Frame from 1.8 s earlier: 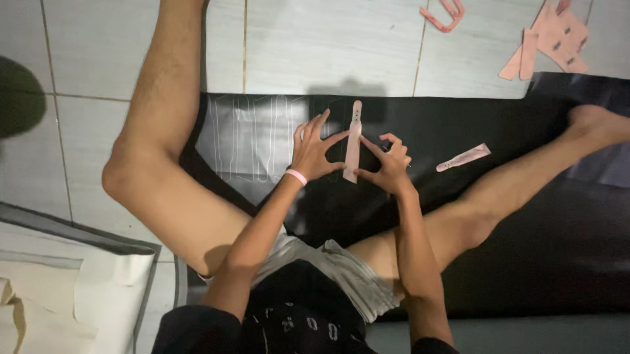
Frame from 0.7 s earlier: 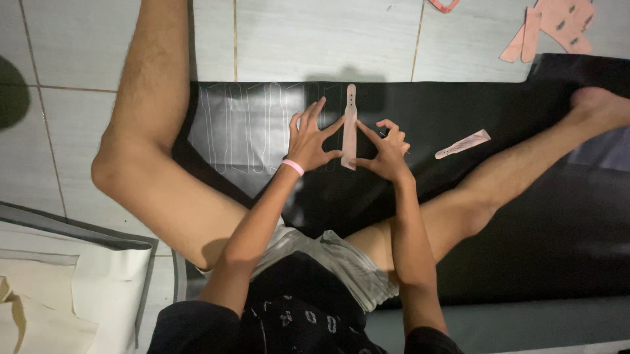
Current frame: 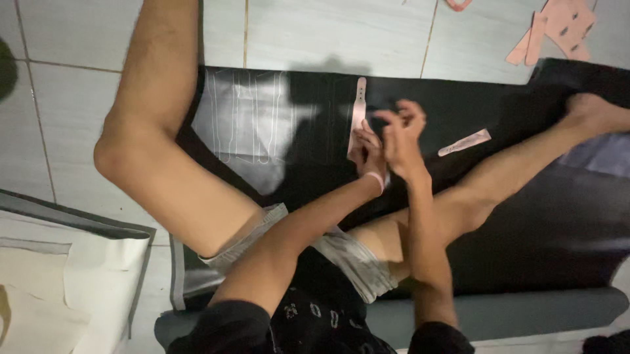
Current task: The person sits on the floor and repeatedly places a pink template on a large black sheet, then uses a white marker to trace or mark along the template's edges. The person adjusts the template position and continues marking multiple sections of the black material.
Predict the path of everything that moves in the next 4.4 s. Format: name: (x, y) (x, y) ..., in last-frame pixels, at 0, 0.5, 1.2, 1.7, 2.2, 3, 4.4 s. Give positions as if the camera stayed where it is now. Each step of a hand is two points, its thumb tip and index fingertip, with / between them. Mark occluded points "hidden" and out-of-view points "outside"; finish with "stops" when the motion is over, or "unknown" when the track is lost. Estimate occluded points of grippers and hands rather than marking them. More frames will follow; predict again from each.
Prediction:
pink strap template: (358, 118) (354, 122) (352, 117) (350, 126) (348, 131) (349, 130) (387, 136)
thin white marking pen: hidden hidden (364, 86) (363, 144) (359, 176) (363, 115) hidden
left hand: (349, 143)/(358, 123) (353, 150)/(363, 127) (358, 141)/(357, 128) (338, 145)/(348, 123) (338, 158)/(345, 130) (334, 154)/(353, 141) (393, 126)/(403, 123)
right hand: (389, 128)/(383, 120) (356, 162)/(351, 156) (375, 86)/(371, 82) (369, 157)/(362, 143) (366, 183)/(361, 179) (371, 117)/(367, 115) (452, 141)/(446, 140)

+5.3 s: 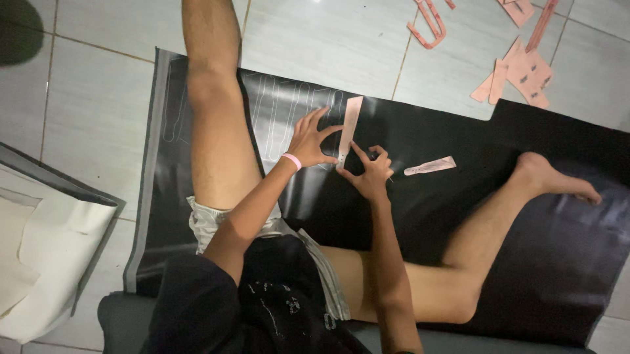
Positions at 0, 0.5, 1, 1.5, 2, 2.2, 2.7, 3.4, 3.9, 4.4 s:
thin white marking pen: (390, 176) (390, 177) (380, 150) (369, 122) (356, 90) (361, 92) (353, 152) (346, 171) (351, 162) (355, 157)
left hand: (336, 165)/(343, 129) (336, 165)/(344, 129) (346, 158)/(353, 141) (350, 159)/(355, 141) (365, 148)/(360, 132) (362, 146)/(358, 137) (335, 162)/(347, 129) (335, 162)/(345, 133) (333, 162)/(342, 135) (333, 165)/(342, 140)
right hand: (338, 172)/(352, 144) (338, 171)/(353, 144) (391, 135)/(391, 128) (344, 167)/(338, 164) (365, 94)/(355, 92) (374, 94)/(364, 90) (359, 162)/(353, 151) (352, 175)/(348, 171) (358, 170)/(353, 164) (364, 162)/(359, 157)

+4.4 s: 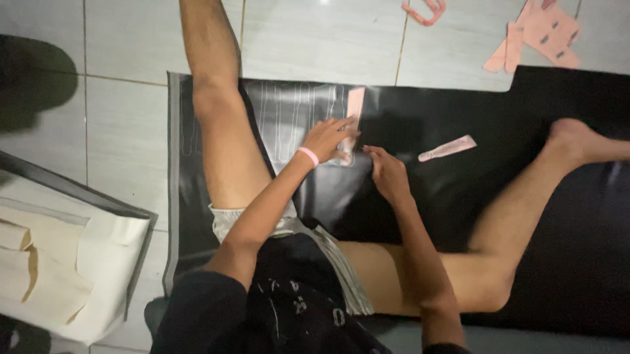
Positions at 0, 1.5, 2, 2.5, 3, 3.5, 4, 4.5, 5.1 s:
pink strap template: (352, 120) (368, 129) stops
thin white marking pen: (365, 149) hidden hidden hidden hidden hidden hidden (371, 104) (380, 97)
left hand: (346, 160)/(352, 135) (361, 160)/(366, 121) (359, 161)/(364, 123) (360, 160)/(364, 127) (360, 161)/(365, 127) (358, 161)/(363, 129) (369, 158)/(379, 143) (390, 136)/(373, 118) (366, 139)/(368, 122)
right hand: (374, 154)/(369, 149) (365, 170)/(375, 139) (367, 168)/(375, 140) (367, 168)/(376, 140) (366, 168)/(376, 140) (367, 166)/(380, 137) (367, 160)/(364, 156) (381, 108)/(374, 103) (386, 106)/(381, 100)

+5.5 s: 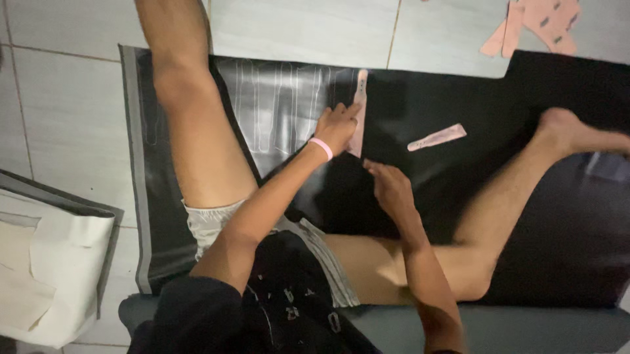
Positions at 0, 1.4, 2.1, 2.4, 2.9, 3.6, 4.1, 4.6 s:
pink strap template: (359, 113) (358, 113) (358, 112) (358, 110) (339, 116) (379, 121) (376, 113) (375, 112)
thin white marking pen: (365, 161) (376, 134) (369, 88) (371, 87) (395, 98) hidden hidden hidden
left hand: (347, 145)/(350, 128) (343, 142)/(345, 137) (346, 144)/(365, 120) (346, 144)/(365, 118) (336, 152)/(345, 126) (371, 118)/(379, 124) (362, 145)/(362, 106) (366, 147)/(369, 108)
right hand: (373, 171)/(367, 166) (385, 147)/(378, 135) (377, 92)/(374, 88) (378, 90)/(373, 86) (409, 105)/(402, 99) (446, 134)/(436, 136) (370, 155)/(383, 126) (367, 155)/(382, 127)

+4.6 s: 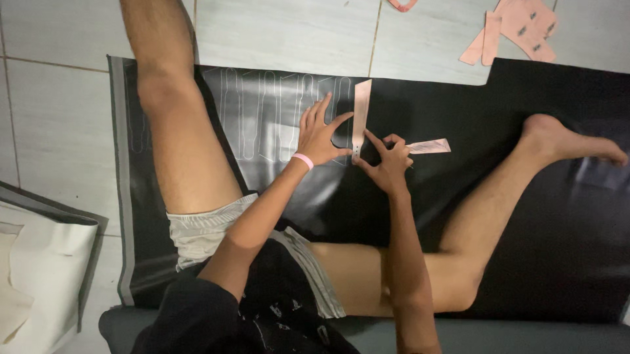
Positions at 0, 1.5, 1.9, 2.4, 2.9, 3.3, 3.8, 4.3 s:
thin white marking pen: hidden hidden hidden (365, 73) (382, 78) (365, 168) (368, 154) (368, 157)
left hand: (352, 155)/(353, 115) (361, 154)/(371, 134) (360, 159)/(374, 147) (371, 145)/(371, 130) (361, 137)/(362, 116) (352, 157)/(356, 124) (351, 158)/(354, 130) (350, 156)/(354, 129)
right hand: (353, 163)/(367, 135) (364, 167)/(357, 157) (365, 151)/(359, 148) (376, 75)/(366, 74) (390, 80)/(386, 78) (375, 177)/(369, 168) (380, 168)/(373, 159) (374, 161)/(369, 155)

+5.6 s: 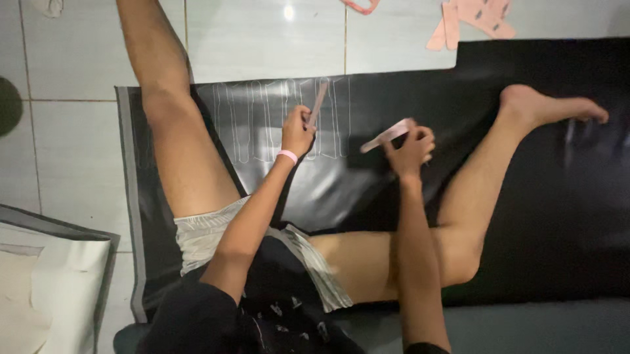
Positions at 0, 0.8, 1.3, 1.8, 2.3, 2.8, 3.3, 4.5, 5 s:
pink strap template: (317, 106) (328, 186) stops
pink strap template: (387, 136) (362, 126) (364, 126) (363, 119) (372, 114) (387, 115) (377, 109) (363, 112) (363, 111)
left hand: (314, 124)/(312, 110) (217, 180)/(215, 166) outside outside outside outside (337, 129)/(332, 101) (356, 158)/(355, 107) (354, 155)/(355, 113)
right hand: (379, 138)/(410, 116) (354, 152)/(369, 120) (348, 148)/(375, 125) (351, 144)/(373, 128) (353, 140)/(375, 122) (361, 135)/(386, 117) (370, 156)/(378, 120) (363, 165)/(370, 130) (364, 165)/(369, 130)

